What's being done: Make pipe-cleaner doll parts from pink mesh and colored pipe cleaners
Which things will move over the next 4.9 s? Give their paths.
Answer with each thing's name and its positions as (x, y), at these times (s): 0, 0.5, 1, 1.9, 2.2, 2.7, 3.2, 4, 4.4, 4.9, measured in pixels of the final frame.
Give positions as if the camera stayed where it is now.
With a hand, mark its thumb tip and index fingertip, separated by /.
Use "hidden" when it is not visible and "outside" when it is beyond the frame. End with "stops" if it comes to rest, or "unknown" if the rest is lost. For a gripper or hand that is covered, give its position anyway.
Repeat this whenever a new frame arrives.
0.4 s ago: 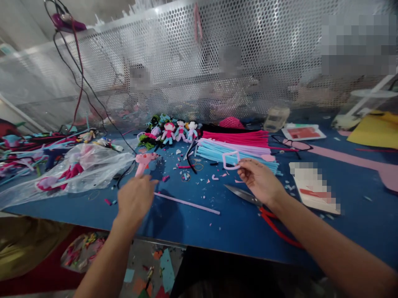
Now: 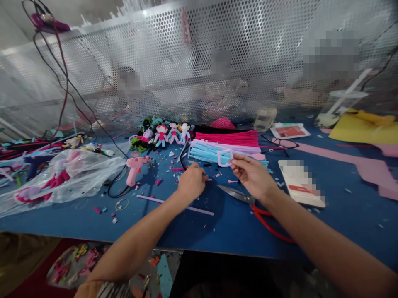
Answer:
lavender pipe-cleaner square frame: (225, 158) (223, 161) (221, 162) (216, 165) (215, 166) (217, 165) (218, 164) (218, 164) (215, 167) (215, 166)
short bent lavender pipe-cleaner piece: (211, 175) (214, 171) (219, 165) (215, 164) stops
left hand: (206, 176)/(205, 175) (209, 176)/(210, 176) (217, 166)/(215, 167) (214, 164)/(213, 166) (214, 165)/(213, 165) (214, 166)/(213, 167) (216, 173)/(221, 170) (218, 168)/(218, 169) stops
right hand: (232, 161)/(234, 157) (230, 162)/(231, 160) (228, 162)/(228, 162) (222, 169)/(222, 167) (221, 170)/(222, 167) (223, 167)/(224, 166) (224, 166)/(225, 165) (224, 166)/(225, 167) (221, 169)/(222, 169) (220, 168)/(221, 169)

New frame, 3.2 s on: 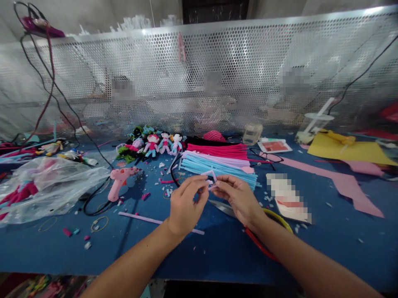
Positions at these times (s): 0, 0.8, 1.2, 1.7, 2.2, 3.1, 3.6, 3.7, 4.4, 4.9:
lavender pipe-cleaner square frame: (209, 179) (209, 178) (206, 181) (206, 180) (205, 181) (206, 181) (206, 185) stops
left hand: (208, 188)/(212, 186) (209, 183)/(209, 183) (207, 180)/(206, 180) (209, 181)/(207, 181) (206, 180)/(205, 180) (206, 180)/(206, 180) (208, 182)/(209, 179) (208, 182)/(209, 183) (212, 186)/(212, 184) (208, 183)/(208, 186)
right hand: (216, 181)/(216, 180) (215, 181)/(216, 181) (212, 184)/(214, 184) (212, 183)/(212, 184) (211, 185)/(211, 186) (212, 184)/(214, 184) (212, 185)/(213, 186) (211, 186)/(212, 186) (212, 185)/(211, 187) (212, 186)/(210, 189)

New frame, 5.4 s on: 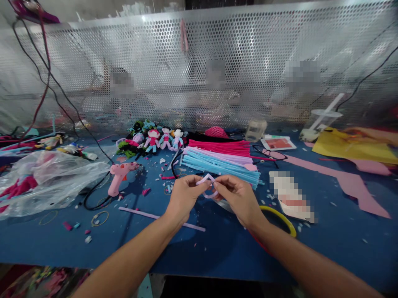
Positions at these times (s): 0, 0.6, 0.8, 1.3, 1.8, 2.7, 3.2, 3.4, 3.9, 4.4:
lavender pipe-cleaner square frame: (208, 185) (208, 185) (207, 185) (210, 185) (214, 185) (217, 187) (219, 188) (218, 188) (218, 187) (212, 184)

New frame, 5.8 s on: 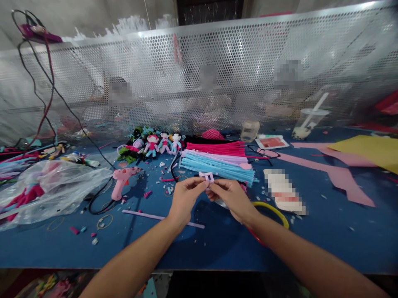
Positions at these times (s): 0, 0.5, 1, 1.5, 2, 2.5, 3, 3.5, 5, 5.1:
lavender pipe-cleaner square frame: (206, 180) (204, 181) (206, 180) (200, 177) (196, 172) (195, 169) (198, 169) (198, 170) (203, 179) (202, 179)
scissors with red and yellow handles: (246, 214) (246, 214) (246, 214) (245, 215) (241, 201) (227, 194) (227, 196) (226, 197) (232, 217) (232, 217)
left hand: (209, 182)/(209, 181) (202, 183)/(202, 185) (205, 181)/(205, 181) (201, 176)/(199, 179) (196, 173)/(195, 174) (195, 173)/(196, 173) (197, 174)/(197, 174) (198, 175)/(199, 174) (205, 180)/(204, 181) (203, 179)/(203, 181)
right hand: (208, 183)/(204, 187) (206, 183)/(205, 190) (204, 190)/(201, 198) (259, 223)/(243, 209) (239, 214)/(240, 189) (221, 204)/(223, 181) (219, 203)/(220, 184) (219, 205)/(220, 185) (209, 183)/(205, 176) (209, 185)/(205, 177)

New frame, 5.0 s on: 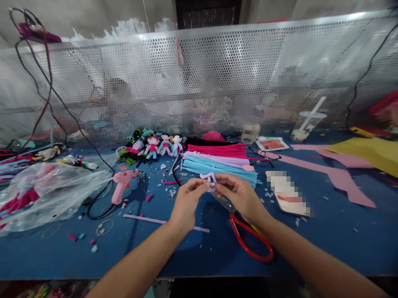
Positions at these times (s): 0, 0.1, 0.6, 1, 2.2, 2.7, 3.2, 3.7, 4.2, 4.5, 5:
pink hot glue gun: (123, 183) (123, 183) (123, 183) (123, 183) (123, 183) (123, 183) (123, 183) (123, 183) (117, 184) (121, 184) (108, 167)
left hand: (211, 182)/(209, 184) (209, 182)/(208, 184) (210, 182)/(210, 182) (208, 182)/(209, 183) (209, 184)/(208, 181) (210, 187)/(210, 190) (203, 177)/(203, 182) (117, 189)/(105, 185) (118, 186)/(111, 198) (122, 188)/(116, 194) (116, 175)/(117, 175)
right hand: (215, 185)/(210, 178) (215, 187)/(210, 179) (216, 186)/(211, 180) (214, 189)/(211, 181) (216, 186)/(212, 181) (216, 186)/(213, 183) (216, 188)/(212, 184) (216, 189)/(214, 187) stops

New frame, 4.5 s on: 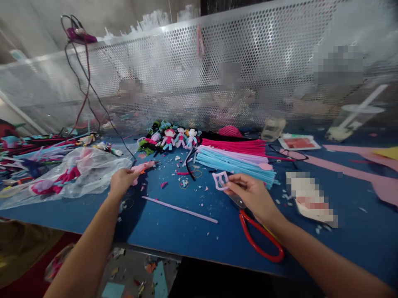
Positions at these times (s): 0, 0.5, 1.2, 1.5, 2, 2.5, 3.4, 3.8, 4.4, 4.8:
pink hot glue gun: (141, 170) (131, 153) (194, 162) (197, 167) (206, 174) stops
lavender pipe-cleaner square frame: (221, 180) (223, 179) (226, 173) stops
short bent lavender pipe-cleaner piece: (221, 180) (223, 178) (228, 171) (228, 170) hidden hidden hidden hidden hidden hidden
left hand: (141, 173)/(136, 177) (137, 161)/(137, 161) (194, 176)/(197, 177) (199, 180)/(199, 184) (206, 187)/(205, 189) (206, 186)/(202, 191) (206, 187)/(205, 189) (205, 188)/(206, 187) (206, 190)/(208, 181) (206, 187)/(207, 179)
right hand: (228, 182)/(227, 181) (229, 181)/(228, 179) (233, 173)/(233, 175) (234, 173)/(234, 174) (233, 175)/(234, 177) stops

